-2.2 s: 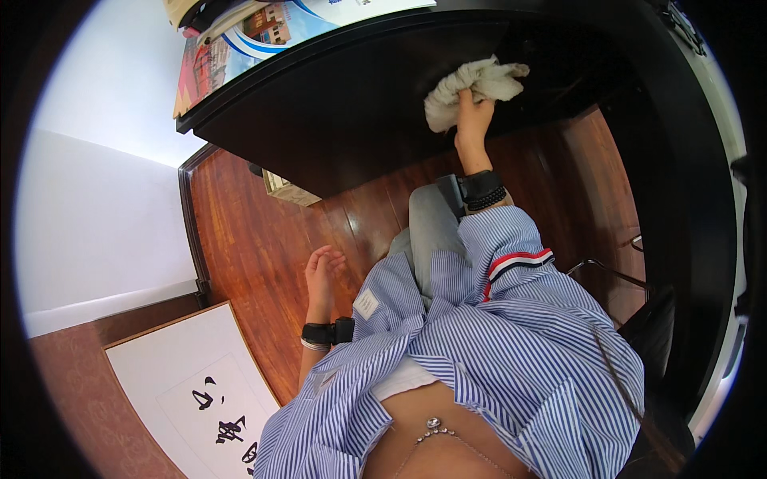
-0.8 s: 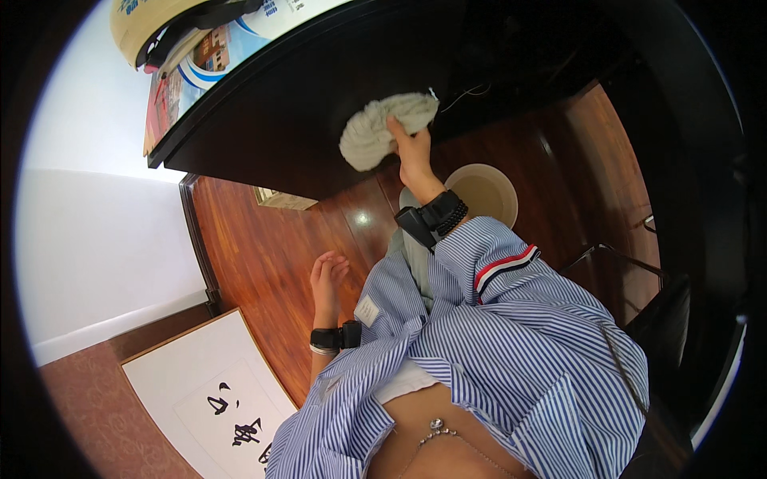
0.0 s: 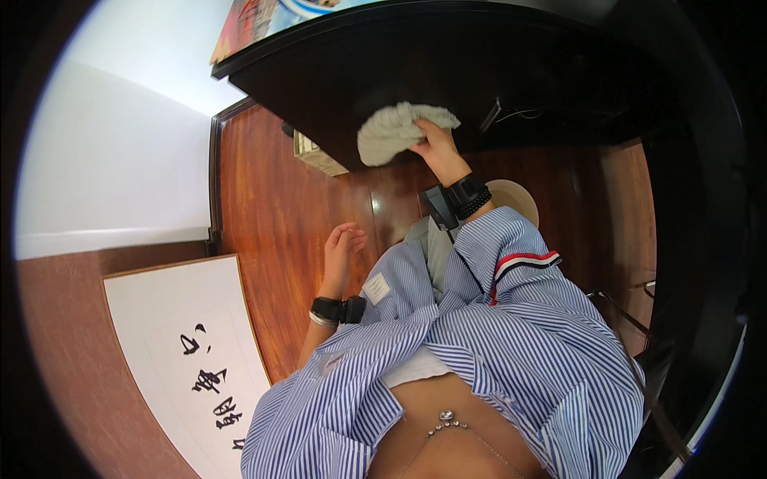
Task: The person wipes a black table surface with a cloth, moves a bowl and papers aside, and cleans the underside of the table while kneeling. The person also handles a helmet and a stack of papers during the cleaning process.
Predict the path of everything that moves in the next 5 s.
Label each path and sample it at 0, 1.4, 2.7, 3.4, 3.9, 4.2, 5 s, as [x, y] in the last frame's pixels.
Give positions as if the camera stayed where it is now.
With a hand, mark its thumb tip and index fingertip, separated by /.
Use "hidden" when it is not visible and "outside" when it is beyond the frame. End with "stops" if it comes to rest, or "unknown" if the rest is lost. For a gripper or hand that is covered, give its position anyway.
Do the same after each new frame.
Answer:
off-white cleaning cloth: [398, 129] [328, 152] [467, 163] [345, 184] [399, 176] [437, 169] [448, 145]
left hand: [348, 232]/[354, 225] [309, 237]/[315, 231] [317, 233]/[322, 230] [303, 252]/[308, 246] [313, 241]/[318, 236] [318, 248]/[322, 243] [336, 235]/[342, 231]
right hand: [414, 119]/[415, 110] [347, 141]/[345, 135] [462, 170]/[465, 159] [362, 176]/[355, 182] [416, 168]/[411, 169] [453, 165]/[450, 164] [472, 144]/[466, 141]

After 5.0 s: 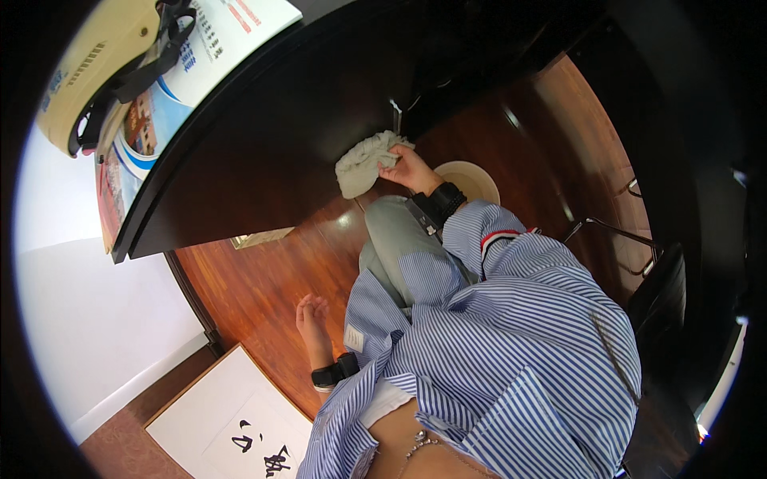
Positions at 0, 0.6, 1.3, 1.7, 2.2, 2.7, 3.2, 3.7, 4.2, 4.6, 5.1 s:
off-white cleaning cloth: [368, 160] [346, 103] [385, 110] [397, 109] [395, 117] [400, 118] [440, 108] [455, 133] [416, 118] [424, 150] [347, 258]
left hand: [308, 303]/[311, 295] [306, 294]/[311, 287] [307, 299]/[310, 290] [315, 301]/[319, 293] [316, 309]/[320, 300] [313, 310]/[316, 301] [314, 310]/[318, 301] [317, 312]/[322, 303] [319, 310]/[323, 302] [328, 300]/[332, 292] [361, 280]/[355, 255]
right hand: [391, 148]/[385, 146] [384, 83]/[376, 72] [393, 94]/[399, 78] [402, 95]/[413, 74] [378, 126]/[398, 101] [384, 132]/[402, 111] [422, 119]/[440, 95] [460, 130]/[463, 112] [407, 117]/[410, 90] [421, 154]/[421, 122] [372, 271]/[360, 248]

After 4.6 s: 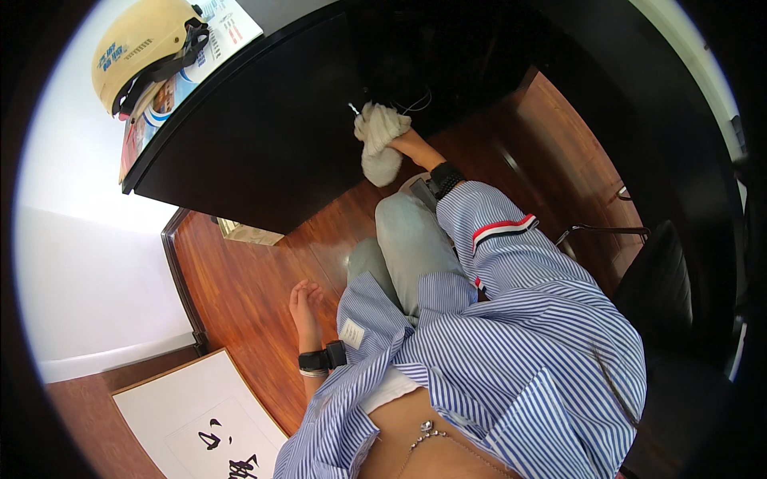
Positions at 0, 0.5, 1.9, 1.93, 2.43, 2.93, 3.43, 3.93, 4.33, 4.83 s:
off-white cleaning cloth: [380, 140] [313, 229] [307, 289] [307, 289] [309, 289] [308, 289] [299, 302] [294, 297] [281, 315] [243, 341]
black cabinet door: [264, 146] [264, 146] [295, 175] [295, 177] [294, 192] [292, 166] [302, 165] [320, 178] [277, 223] [254, 270]
left hand: [303, 286]/[308, 280] [326, 250]/[324, 234] [311, 298]/[307, 286] [311, 298]/[307, 285] [315, 298]/[309, 286] [312, 299]/[309, 289] [298, 314]/[298, 299] [291, 309]/[292, 289] [279, 323]/[282, 306] [250, 342]/[251, 330]
right hand: [376, 142]/[377, 119] [333, 236]/[325, 220] [385, 191]/[395, 196] [385, 193]/[396, 198] [386, 209]/[397, 214] [385, 181]/[395, 186] [392, 196]/[401, 203] [392, 238]/[403, 245] [361, 322]/[364, 322] [432, 316]/[432, 273]

